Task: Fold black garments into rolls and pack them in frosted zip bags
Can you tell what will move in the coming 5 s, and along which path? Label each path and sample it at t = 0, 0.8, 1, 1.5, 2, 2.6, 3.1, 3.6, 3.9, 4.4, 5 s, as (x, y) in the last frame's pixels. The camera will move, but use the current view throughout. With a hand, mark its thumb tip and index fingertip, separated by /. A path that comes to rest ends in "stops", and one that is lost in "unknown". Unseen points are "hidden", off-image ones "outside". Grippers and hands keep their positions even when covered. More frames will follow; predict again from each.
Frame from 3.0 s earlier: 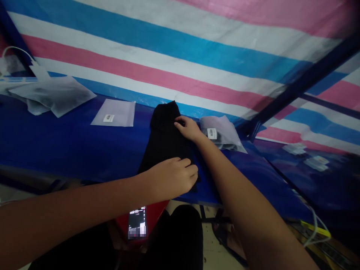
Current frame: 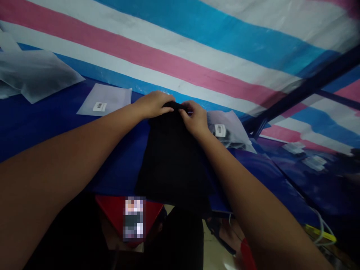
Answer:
left hand: (171, 108)/(174, 106) (166, 111)/(173, 111) (169, 110)/(170, 108) (165, 113)/(172, 110) (169, 115)/(169, 114) (167, 118)/(173, 112) (170, 120)/(172, 115) (172, 119)/(170, 117) (170, 126)/(170, 120) (174, 124)/(173, 117) (171, 129)/(172, 122)
right hand: (181, 111)/(180, 107) (178, 116)/(173, 115) (176, 115)/(173, 114) (180, 117)/(176, 111) (183, 120)/(175, 116) (175, 123)/(174, 110) (178, 123)/(177, 118) (174, 125)/(175, 124) (174, 127)/(175, 117) (173, 125)/(178, 120) (174, 125)/(177, 126)

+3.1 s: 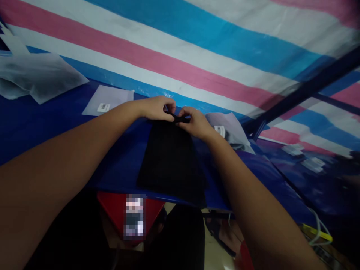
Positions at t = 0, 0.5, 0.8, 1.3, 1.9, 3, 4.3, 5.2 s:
black garment: (171, 157) (171, 159) (172, 157) (172, 151) (172, 153) (170, 144) (174, 144) (175, 137)
left hand: (171, 121)/(173, 116) (173, 121)/(171, 118) (171, 127)/(171, 121) (175, 125)/(174, 118) (172, 130)/(173, 123) (163, 128)/(176, 116) (175, 130)/(175, 126) (178, 135)/(178, 124)
right hand: (179, 125)/(178, 119) (175, 126)/(176, 125) (175, 128)/(176, 118) (174, 126)/(179, 121) (175, 126)/(178, 127) (178, 131)/(181, 123) (176, 132)/(180, 123) (181, 127)/(184, 124)

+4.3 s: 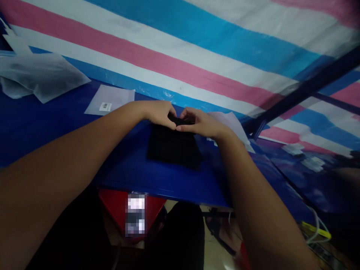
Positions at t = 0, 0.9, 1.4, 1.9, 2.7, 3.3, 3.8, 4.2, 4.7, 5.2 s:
black garment: (174, 143) (175, 136) (177, 136) (178, 135) (180, 130) (179, 130) (178, 124) (182, 117) (173, 127) (173, 125)
left hand: (175, 129)/(175, 125) (178, 134)/(179, 123) (181, 134)/(176, 128) (184, 132)/(175, 132) (182, 131)/(176, 130) (178, 138)/(176, 132) (176, 136)/(178, 127) (181, 131)/(182, 121) (168, 136)/(171, 126) (168, 135)/(169, 125)
right hand: (176, 130)/(180, 122) (181, 126)/(184, 123) (183, 128)/(184, 124) (180, 132)/(185, 125) (184, 136)/(188, 126) (179, 140)/(179, 135) (178, 129)/(180, 115) (186, 107)/(189, 106) (180, 124)/(178, 120) (173, 138)/(170, 121)

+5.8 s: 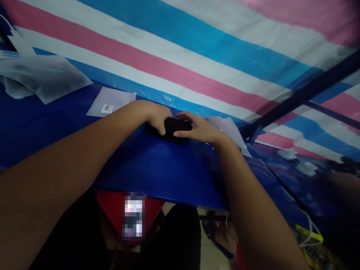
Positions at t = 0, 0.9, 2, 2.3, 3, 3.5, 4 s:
black garment: (171, 127) (173, 127) (188, 113) (188, 114) (179, 125) (183, 131) (185, 129)
frosted zip bag with barcode label: (112, 101) (112, 101) (112, 101) (123, 106) (153, 128) stops
left hand: (162, 135)/(168, 128) (170, 134)/(174, 129) (173, 99)/(165, 93) (145, 104)/(135, 104) (168, 125)/(168, 124) (168, 116)/(168, 114) (171, 121)/(173, 122)
right hand: (173, 135)/(172, 120) (178, 131)/(178, 123) (190, 101)/(183, 103) (189, 104)/(185, 106) (176, 114)/(172, 118) (175, 126)/(175, 126) (176, 124)/(177, 114)

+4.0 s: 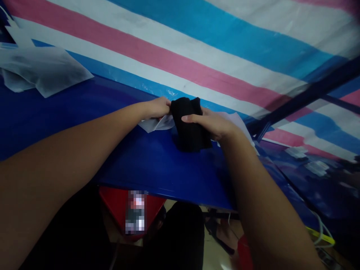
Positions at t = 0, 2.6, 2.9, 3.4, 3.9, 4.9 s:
black garment: (189, 124) (184, 107) (179, 109) (178, 109) (174, 111) (179, 144)
frosted zip bag with barcode label: (157, 120) (188, 111) (188, 113) (188, 114) (181, 113) (191, 142)
left hand: (175, 116)/(176, 117) (187, 83)/(188, 93) (179, 80)/(186, 95) (194, 87)/(189, 89) (183, 93)/(170, 88) (185, 107)/(181, 115)
right hand: (180, 119)/(181, 108) (185, 105)/(182, 97) (179, 108)/(179, 92) (181, 106)/(182, 91) (186, 105)/(190, 108) (187, 107)/(186, 114)

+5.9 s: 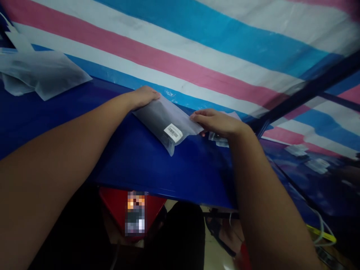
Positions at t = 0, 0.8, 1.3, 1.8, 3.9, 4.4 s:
black garment: (157, 124) (168, 122) (207, 122) hidden hidden hidden
frosted zip bag with barcode label: (167, 122) (173, 120) (211, 116) hidden (218, 116) (218, 116)
left hand: (161, 97)/(159, 102) (159, 84)/(158, 93) (153, 88)/(155, 95) (153, 91)/(155, 96) unknown
right hand: (186, 119)/(191, 122) (188, 112)/(194, 120) (227, 120)/(225, 123) unknown

